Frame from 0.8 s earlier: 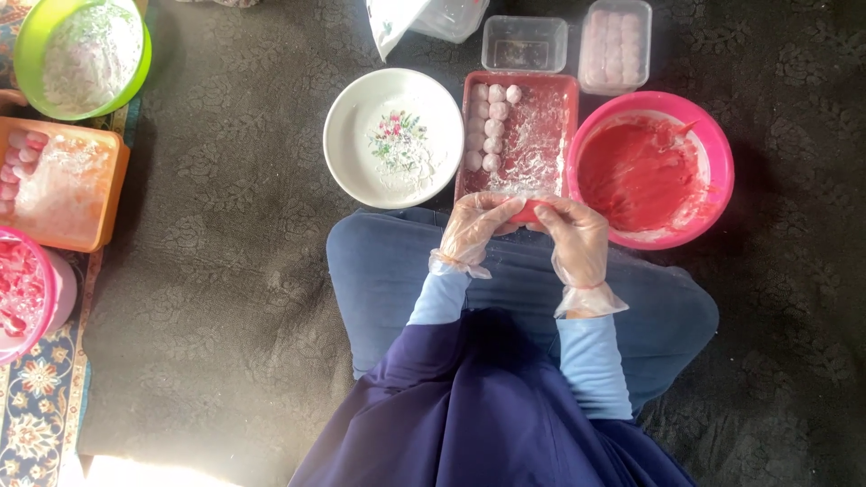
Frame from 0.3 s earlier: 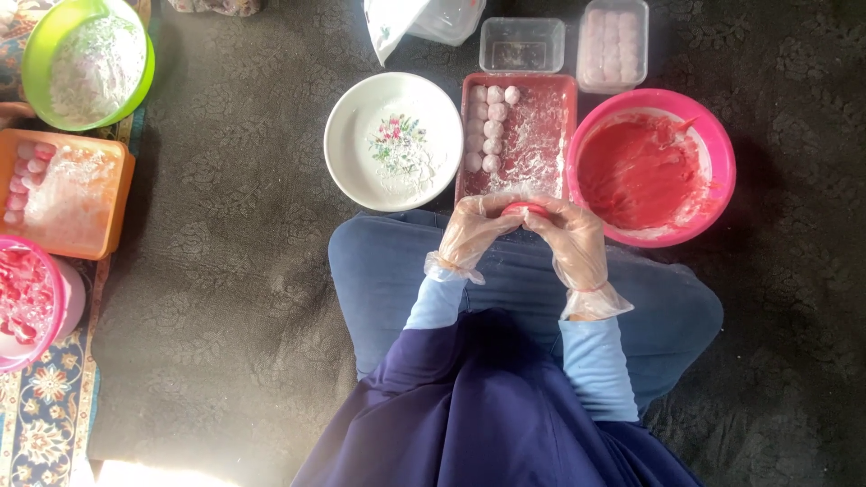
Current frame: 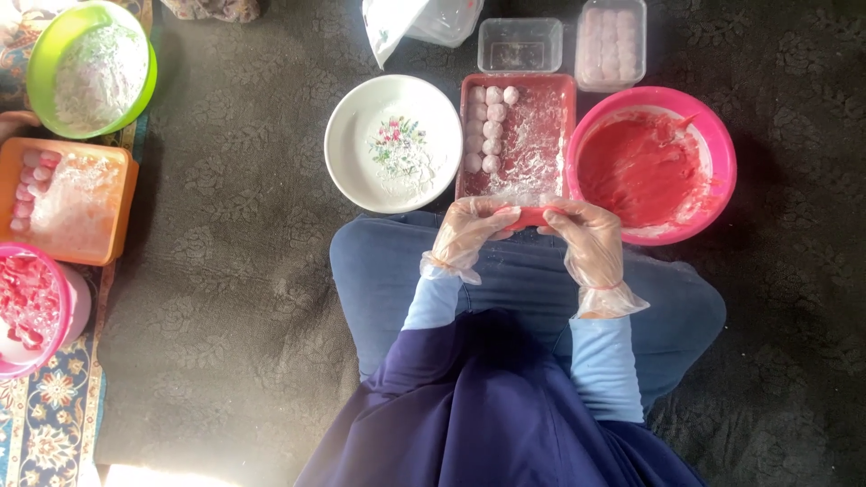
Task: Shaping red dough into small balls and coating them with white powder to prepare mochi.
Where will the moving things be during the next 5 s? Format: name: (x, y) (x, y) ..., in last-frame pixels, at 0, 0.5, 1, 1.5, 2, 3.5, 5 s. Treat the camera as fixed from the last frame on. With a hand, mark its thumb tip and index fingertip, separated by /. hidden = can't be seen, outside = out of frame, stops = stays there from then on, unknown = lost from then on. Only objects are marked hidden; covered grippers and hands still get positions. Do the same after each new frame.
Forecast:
small piece of red dough: (532, 215) (540, 214) (535, 192) (524, 206) (527, 212) (497, 202) (518, 207)
left hand: (520, 214)/(514, 207) (510, 210)/(508, 205) (525, 197)/(524, 188) (519, 201)/(525, 196) (532, 213)/(526, 205) (491, 194)/(489, 193) (518, 220)/(512, 193)
right hand: (546, 214)/(551, 202) (574, 213)/(580, 198) (539, 205)/(543, 183) (527, 216)/(538, 182) (534, 223)/(537, 211) (614, 202)/(613, 193) (517, 218)/(523, 197)

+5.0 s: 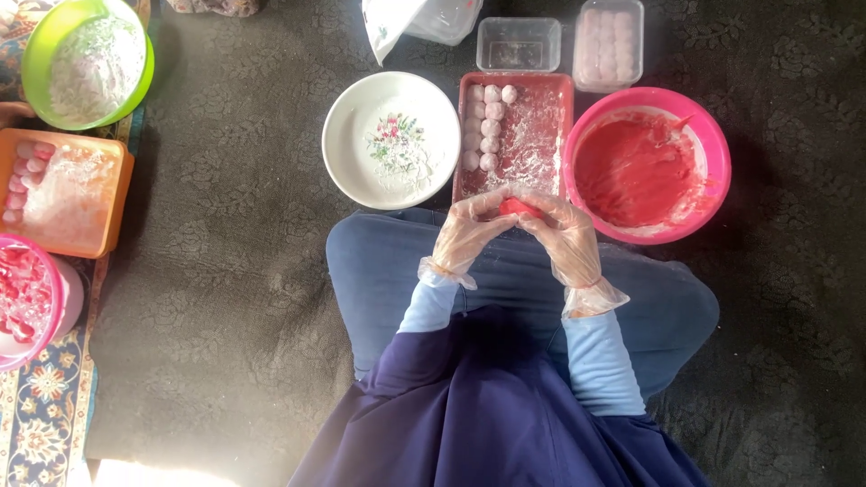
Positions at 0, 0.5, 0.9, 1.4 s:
left hand: (519, 221)/(513, 194) (509, 215)/(502, 208) (502, 212)/(495, 205) (516, 203)/(515, 197)
right hand: (518, 218)/(524, 197) (550, 212)/(551, 202) (568, 209)/(572, 199) (531, 218)/(529, 190)

